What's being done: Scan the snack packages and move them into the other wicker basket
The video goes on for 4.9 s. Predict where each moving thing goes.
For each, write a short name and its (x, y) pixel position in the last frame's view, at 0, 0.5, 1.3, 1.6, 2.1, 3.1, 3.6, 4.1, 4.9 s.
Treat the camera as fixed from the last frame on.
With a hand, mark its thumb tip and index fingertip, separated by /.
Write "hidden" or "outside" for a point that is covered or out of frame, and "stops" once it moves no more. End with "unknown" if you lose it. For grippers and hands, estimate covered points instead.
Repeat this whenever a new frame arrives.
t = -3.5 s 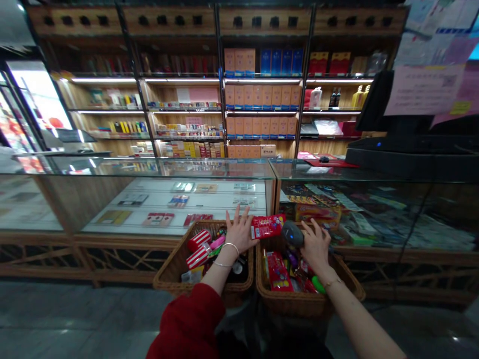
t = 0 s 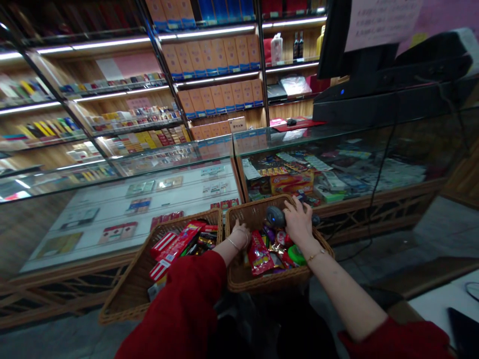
small yellow candy pack: (245, 258) (245, 262) (252, 232) (250, 212) stops
left hand: (246, 241)/(247, 243) (251, 250)/(249, 247) (243, 234)/(244, 226) (242, 218)/(242, 211) (239, 220)/(239, 213) (241, 222)/(242, 214) stops
right hand: (290, 218)/(283, 214) (290, 218)/(283, 213) (292, 218)/(284, 212) (289, 219)/(281, 213) (284, 221)/(276, 217) stops

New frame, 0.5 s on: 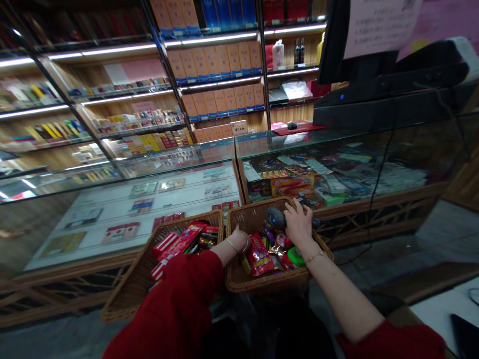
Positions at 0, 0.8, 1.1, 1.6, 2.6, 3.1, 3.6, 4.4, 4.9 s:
gray barcode scanner: (277, 217) (279, 217) (275, 218) (271, 221) stops
small yellow candy pack: (245, 263) (252, 233) (251, 214) stops
left hand: (251, 252)/(249, 249) (243, 235)/(245, 228) (242, 219)/(243, 212) (239, 222)/(239, 214) (242, 223)/(242, 216) stops
right hand: (290, 220)/(283, 216) (292, 220)/(285, 214) (289, 221)/(281, 215) (284, 223)/(276, 219) stops

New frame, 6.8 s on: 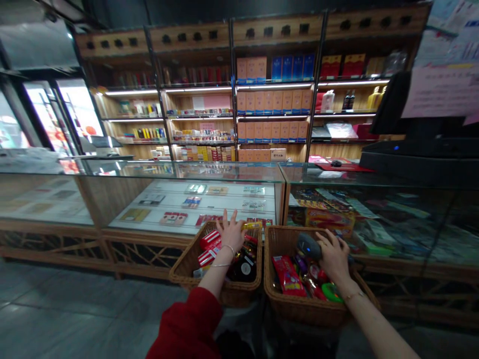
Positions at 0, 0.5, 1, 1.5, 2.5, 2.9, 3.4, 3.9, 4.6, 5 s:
gray barcode scanner: (310, 246) (311, 247) (313, 244) (319, 241) (337, 237) (335, 236) (332, 236) (313, 237) (297, 238) (297, 239)
small yellow candy pack: (249, 226) (227, 232) (203, 239) stops
black round snack with white label: hidden hidden hidden hidden (314, 245) (313, 244) (306, 237) (281, 224) (277, 227) (278, 228)
left hand: (245, 231)/(245, 224) (222, 228)/(216, 217) (238, 228)/(231, 216) (275, 232)/(270, 216) (319, 258)/(305, 235) (319, 255)/(307, 235) (308, 251)/(303, 225) (279, 236)/(280, 212) (275, 238)/(277, 216) (275, 238)/(278, 216)
right hand: (323, 251)/(315, 245) (324, 252)/(316, 246) (328, 250)/(320, 242) (333, 247)/(327, 241) (348, 246)/(341, 240) (347, 244)/(339, 238) (343, 245)/(337, 239) (326, 243)/(318, 236) (308, 244)/(302, 239) (309, 245)/(302, 239)

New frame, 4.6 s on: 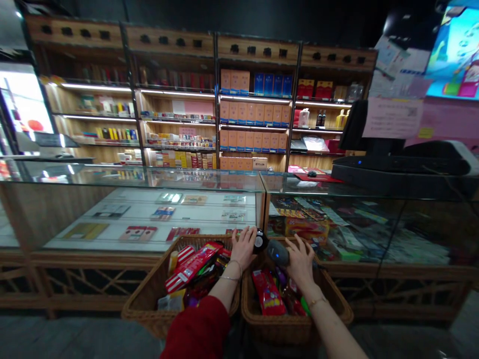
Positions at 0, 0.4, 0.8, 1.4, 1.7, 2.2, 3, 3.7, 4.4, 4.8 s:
black round snack with white label: (258, 241) (259, 242) (258, 242) (259, 242) (259, 242) (258, 242) (253, 237) (239, 244) (200, 256) (196, 256)
left hand: (256, 254)/(258, 229) (256, 254)/(259, 230) (256, 255)/(259, 230) (256, 254)/(260, 229) (256, 254)/(259, 230) (257, 255)/(257, 229) (254, 249)/(249, 225) (242, 260)/(234, 232) (213, 255)/(187, 237) (214, 259)/(189, 240)

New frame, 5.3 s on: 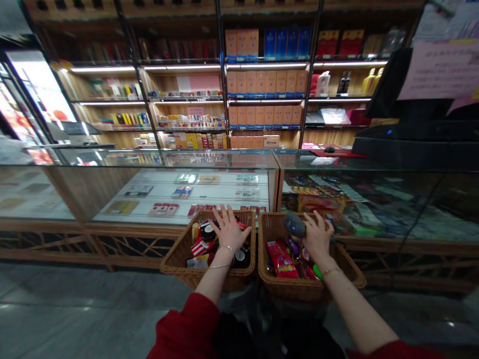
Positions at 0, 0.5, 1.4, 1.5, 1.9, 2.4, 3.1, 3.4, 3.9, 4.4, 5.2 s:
gray barcode scanner: (296, 225) (314, 220) (320, 222) (319, 221) (320, 220) (316, 221) (293, 227) stops
green round candy container: (318, 271) (318, 271) (318, 271) (318, 271) (321, 269) (284, 224) (275, 219) stops
left hand: (249, 227)/(228, 207) (283, 231)/(267, 204) (323, 277)/(319, 253) (325, 278)/(320, 256) (324, 278)/(319, 256) (286, 233)/(286, 213) (272, 225)/(277, 208) (272, 227)/(278, 209) unknown
right hand: (307, 232)/(301, 225) (324, 228)/(319, 220) (330, 228)/(325, 223) (330, 228)/(326, 224) (330, 228)/(327, 223) (327, 228)/(322, 222) (306, 231)/(299, 227) stops

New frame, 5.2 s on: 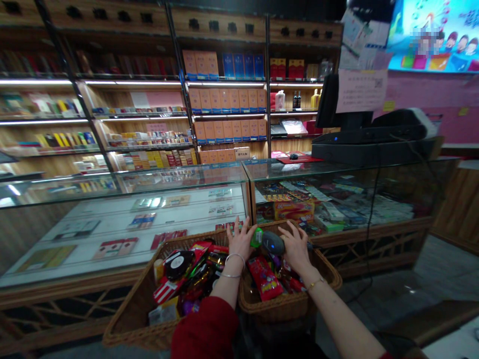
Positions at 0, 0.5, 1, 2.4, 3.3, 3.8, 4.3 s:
green round candy container: (257, 237) (256, 237) (256, 237) (238, 225) (210, 253) stops
left hand: (252, 249)/(257, 227) (253, 248)/(257, 227) (254, 248)/(255, 226) (241, 232)/(229, 218) (205, 241)/(189, 231) (208, 244)/(192, 234) (214, 244)/(201, 231)

